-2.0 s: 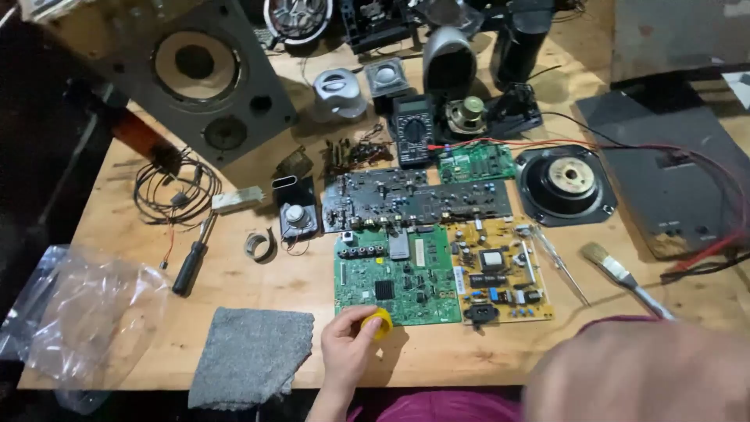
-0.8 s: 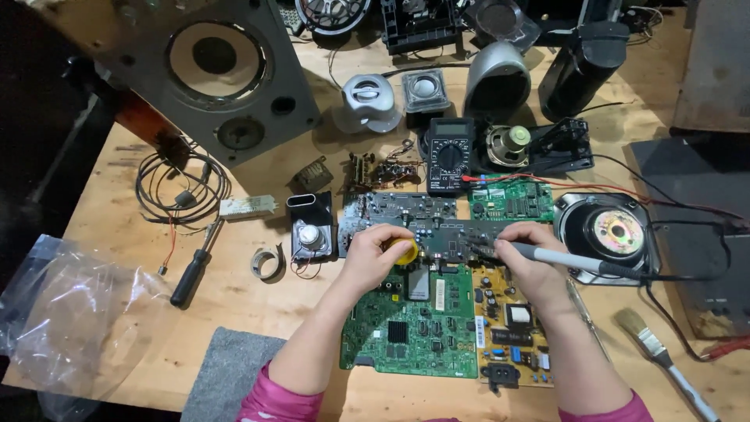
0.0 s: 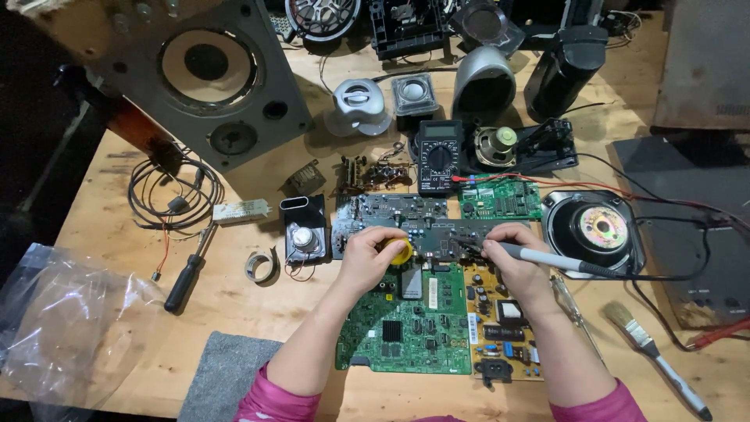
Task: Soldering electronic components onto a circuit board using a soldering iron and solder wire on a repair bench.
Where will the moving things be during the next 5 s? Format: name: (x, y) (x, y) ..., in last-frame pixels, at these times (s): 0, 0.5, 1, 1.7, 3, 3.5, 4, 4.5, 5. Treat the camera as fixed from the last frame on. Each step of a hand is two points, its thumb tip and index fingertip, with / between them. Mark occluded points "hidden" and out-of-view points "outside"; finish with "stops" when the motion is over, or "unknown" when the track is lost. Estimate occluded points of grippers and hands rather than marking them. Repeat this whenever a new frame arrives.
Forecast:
yellow solder wire spool: (400, 251) (399, 249) (408, 253) (421, 257) (414, 261) (414, 260) (415, 261) (418, 261) (429, 253)
gray-handled soldering iron: (525, 253) (526, 253) (530, 253) (536, 255) (536, 256) (542, 258) (542, 257) stops
left hand: (402, 241)/(405, 234) (400, 239)/(403, 231) (410, 244)/(413, 235) (426, 249)/(427, 241) (418, 250)/(420, 246) (418, 250)/(420, 246) (423, 253)/(423, 247) (424, 253)/(424, 247) (437, 244)/(439, 238)
right hand: (487, 239)/(492, 239) (486, 238)/(492, 237) (493, 234)/(498, 235) (494, 234)/(499, 234) (493, 240)/(495, 240) (498, 238)/(501, 240) (499, 237)/(503, 239) (497, 237)/(500, 239) (503, 235)/(505, 237)

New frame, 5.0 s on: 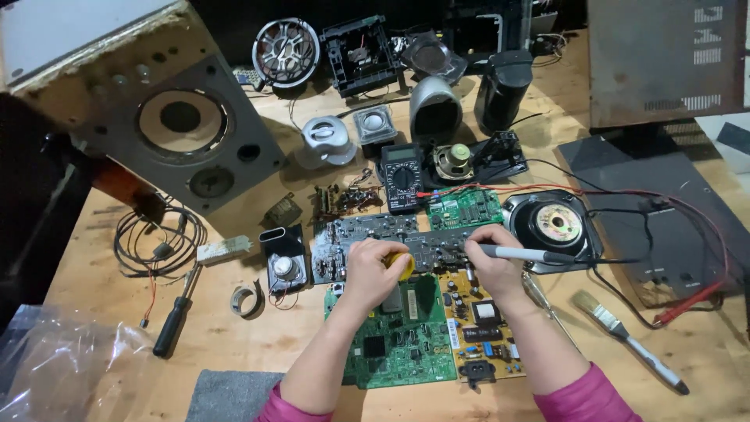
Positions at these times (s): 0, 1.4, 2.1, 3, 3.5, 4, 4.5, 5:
yellow solder wire spool: (402, 266) (400, 263) (400, 262) (400, 262) (423, 273) (435, 283) (428, 278) (415, 267)
gray-handled soldering iron: (506, 252) (504, 252) (503, 253) (502, 255) (493, 270) (496, 273) (506, 264) (512, 259)
left hand: (409, 257)/(409, 251) (406, 254)/(407, 248) (406, 254)/(407, 248) (404, 253)/(405, 247) (422, 263)/(422, 249) (437, 273)/(439, 264) (426, 265)/(435, 256) (413, 257)/(423, 251)
right hand: (469, 241)/(470, 242) (465, 239)/(468, 241) (465, 240)/(466, 241) (462, 241)/(464, 241) (448, 259)/(446, 249) (449, 269)/(442, 265) (461, 254)/(458, 259) (469, 247)/(467, 252)

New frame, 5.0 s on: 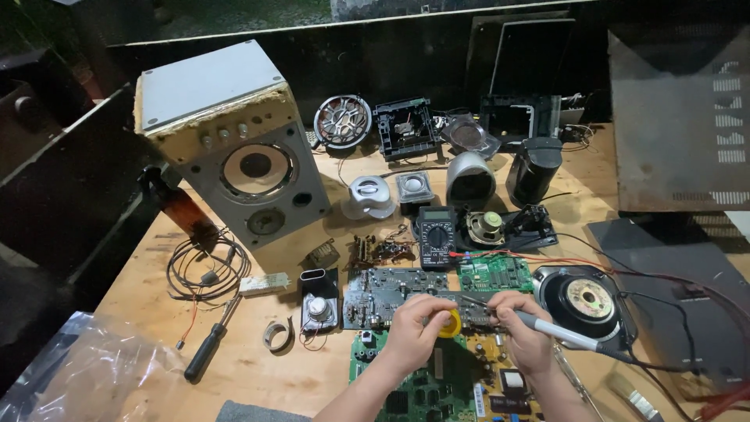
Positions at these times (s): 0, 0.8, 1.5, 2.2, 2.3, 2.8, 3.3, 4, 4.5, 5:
yellow solder wire spool: (446, 321) (437, 314) (427, 310) (463, 337) (464, 339) (470, 342) (460, 335) (448, 322) (445, 318) (440, 319)
gray-handled soldering iron: (543, 326) (545, 325) (552, 322) (526, 331) (526, 332) (527, 333) (531, 331) (544, 325) stops
left hand: (446, 310)/(455, 306) (435, 304)/(444, 300) (426, 296)/(433, 294) (460, 323)/(468, 320) (461, 324)/(469, 320) (472, 334)/(476, 324) (461, 323)/(467, 319) (447, 314)/(454, 309) (443, 312)/(450, 305) (440, 315)/(449, 310)
right hand: (500, 309)/(497, 313) (503, 307)/(500, 313) (511, 304)/(507, 309) (482, 325)/(477, 317) (481, 326)/(478, 322) (480, 324)/(477, 327) (484, 317)/(485, 325) (498, 311)/(495, 318) (501, 309)/(499, 315) (503, 307)/(501, 314)

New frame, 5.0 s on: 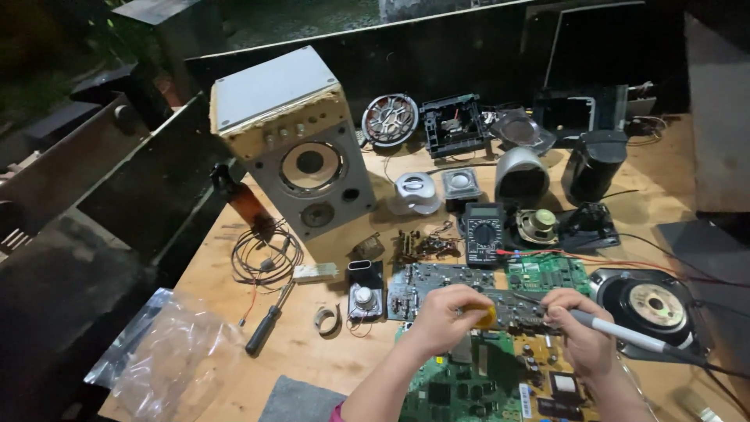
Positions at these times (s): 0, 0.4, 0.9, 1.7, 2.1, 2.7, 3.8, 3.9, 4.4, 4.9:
yellow solder wire spool: (484, 314) (476, 312) (474, 303) (480, 305) (480, 303) (464, 291) (461, 301) (464, 333) (463, 344) (463, 344)
left hand: (484, 310)/(493, 305) (480, 310)/(486, 304) (474, 299)/(481, 291) (475, 300)/(486, 289) (474, 300)/(485, 286) (460, 287)/(470, 276) (459, 298)/(472, 290) (466, 328)/(483, 328) (465, 336)/(483, 337) (464, 335)/(482, 338)
right hand: (552, 307)/(550, 314) (553, 310)/(551, 316) (552, 309)/(551, 314) (551, 308)/(550, 315) (552, 307)/(550, 313) (557, 305)/(554, 314) (570, 291)/(562, 297) stops

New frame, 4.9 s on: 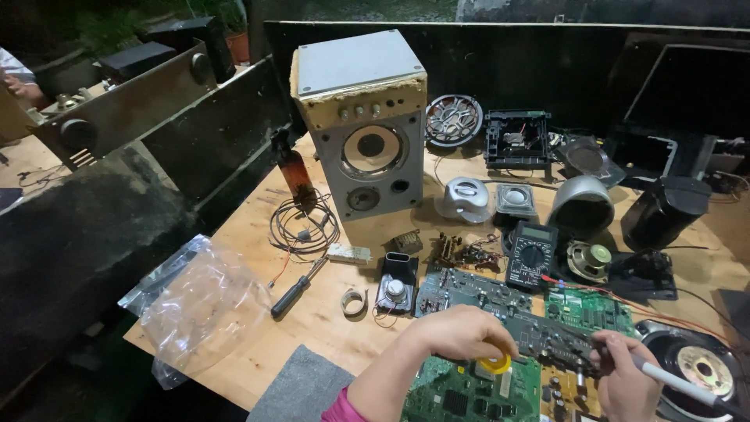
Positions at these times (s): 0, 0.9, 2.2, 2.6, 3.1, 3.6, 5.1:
yellow solder wire spool: (495, 361) (496, 361) (519, 313) (524, 315) (523, 318) (527, 322) (539, 325)
gray-handled soldering iron: (650, 369) (652, 373) (646, 370) (625, 366) (624, 366) (631, 368) (639, 381)
left hand: (498, 353)/(515, 361) (501, 353)/(517, 360) (520, 313)/(527, 307) (522, 316)/(529, 309) (521, 318)/(527, 311) (526, 322)/(532, 314) (543, 318)/(546, 303)
right hand: (613, 335)/(602, 340) (612, 335)/(600, 342) (603, 337)/(610, 335) (584, 336)/(593, 335) (582, 337)/(591, 336) (590, 338)/(598, 338) (595, 341)/(594, 333)

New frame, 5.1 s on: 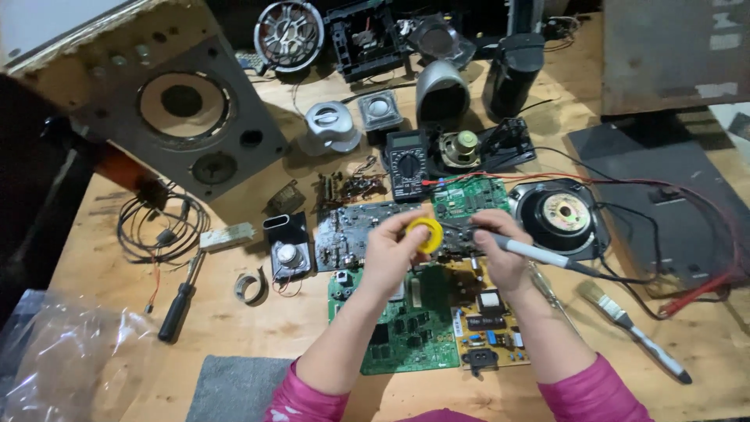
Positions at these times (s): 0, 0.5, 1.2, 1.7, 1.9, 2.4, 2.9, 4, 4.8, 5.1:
yellow solder wire spool: (424, 236) (447, 252) (420, 236) (410, 223) (412, 224) (421, 230) (415, 225) (411, 222) (447, 252) (445, 254)
gray-handled soldering iron: (516, 247) (517, 251) (533, 242) (539, 229) (525, 229) (512, 234) (508, 231) (512, 233) (510, 262) (513, 264)
left hand: (425, 228)/(425, 211) (449, 243)/(451, 227) (424, 230)/(425, 215) (405, 225)/(409, 207) (407, 225)/(411, 208) (417, 232)/(421, 213) (412, 229)/(413, 210) (409, 225)/(411, 207) (444, 243)/(451, 232) (443, 245)/(450, 234)
right hand: (475, 228)/(474, 219) (469, 235)/(471, 240) (489, 225)/(491, 232) (508, 209)/(509, 203) (495, 215)/(501, 212) (482, 220)/(487, 219) (477, 220)/(482, 215) (481, 219)/(488, 210) (470, 248)/(468, 237) (476, 249)/(472, 243)

